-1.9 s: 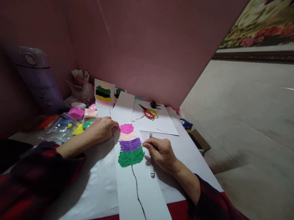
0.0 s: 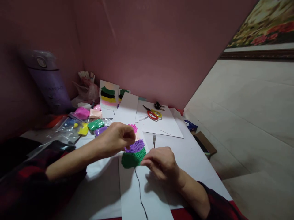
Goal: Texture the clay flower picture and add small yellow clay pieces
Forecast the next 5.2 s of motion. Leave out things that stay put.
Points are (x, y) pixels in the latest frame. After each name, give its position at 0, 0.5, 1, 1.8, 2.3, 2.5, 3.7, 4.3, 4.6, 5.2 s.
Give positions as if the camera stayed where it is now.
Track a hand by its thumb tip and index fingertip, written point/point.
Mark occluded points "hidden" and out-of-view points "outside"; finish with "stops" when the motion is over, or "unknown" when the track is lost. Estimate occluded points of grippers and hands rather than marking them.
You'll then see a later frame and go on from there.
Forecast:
left hand: (133, 142)/(132, 145) (117, 150)/(116, 147) (120, 149)/(118, 147) (122, 148)/(120, 147) (122, 148)/(120, 147) (121, 149)/(119, 147) (121, 154)/(121, 151) (121, 153)/(119, 150) (121, 151)/(119, 148) (121, 151)/(118, 147)
right hand: (142, 161)/(144, 165) (131, 188)/(139, 187) (123, 205)/(138, 199) (123, 205)/(139, 197) (123, 203)/(139, 197) stops

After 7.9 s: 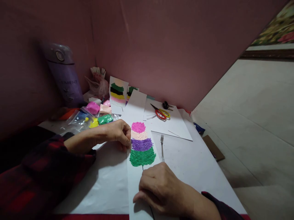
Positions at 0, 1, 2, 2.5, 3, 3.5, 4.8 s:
thin wooden toothpick: (130, 148) (131, 149) (131, 149) (129, 150) (127, 151) (127, 149) (127, 153)
left hand: (132, 148)/(128, 143) (132, 148)/(129, 143) (133, 149)/(129, 143) (128, 148)/(128, 145) (128, 148)/(127, 144) (128, 145)/(126, 142) (125, 152)/(126, 149)

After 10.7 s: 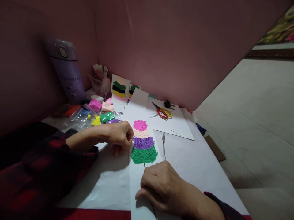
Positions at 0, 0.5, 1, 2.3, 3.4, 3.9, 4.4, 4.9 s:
thin wooden toothpick: (129, 153) (129, 152) (130, 153) (130, 149) (131, 142) stops
left hand: (125, 149)/(128, 147) (127, 148)/(128, 147) (126, 150)/(128, 148) (124, 148)/(126, 146) (126, 141)/(127, 140) (129, 143)/(129, 142) (130, 142)/(130, 141) (131, 142)/(130, 140)

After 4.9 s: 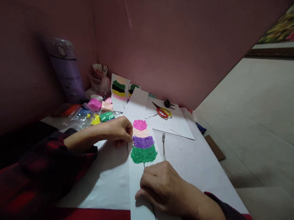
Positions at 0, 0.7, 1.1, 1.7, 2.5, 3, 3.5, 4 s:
thin wooden toothpick: (132, 142) (131, 137) (131, 140) (131, 140) (150, 153) (166, 140) (168, 130) (170, 131)
left hand: (131, 141)/(130, 140) (137, 133)/(129, 136) (131, 137)/(126, 138) (130, 135)/(125, 137) (155, 152)/(145, 157) (150, 134)/(142, 142) (141, 125)/(135, 131) (128, 123)/(127, 127)
right hand: (135, 194)/(147, 194) (136, 193)/(146, 193) (136, 193)/(146, 193) (136, 194)/(147, 194) (153, 156)/(151, 157) (170, 138)/(165, 140) (173, 128)/(171, 130) (155, 149)/(154, 154)

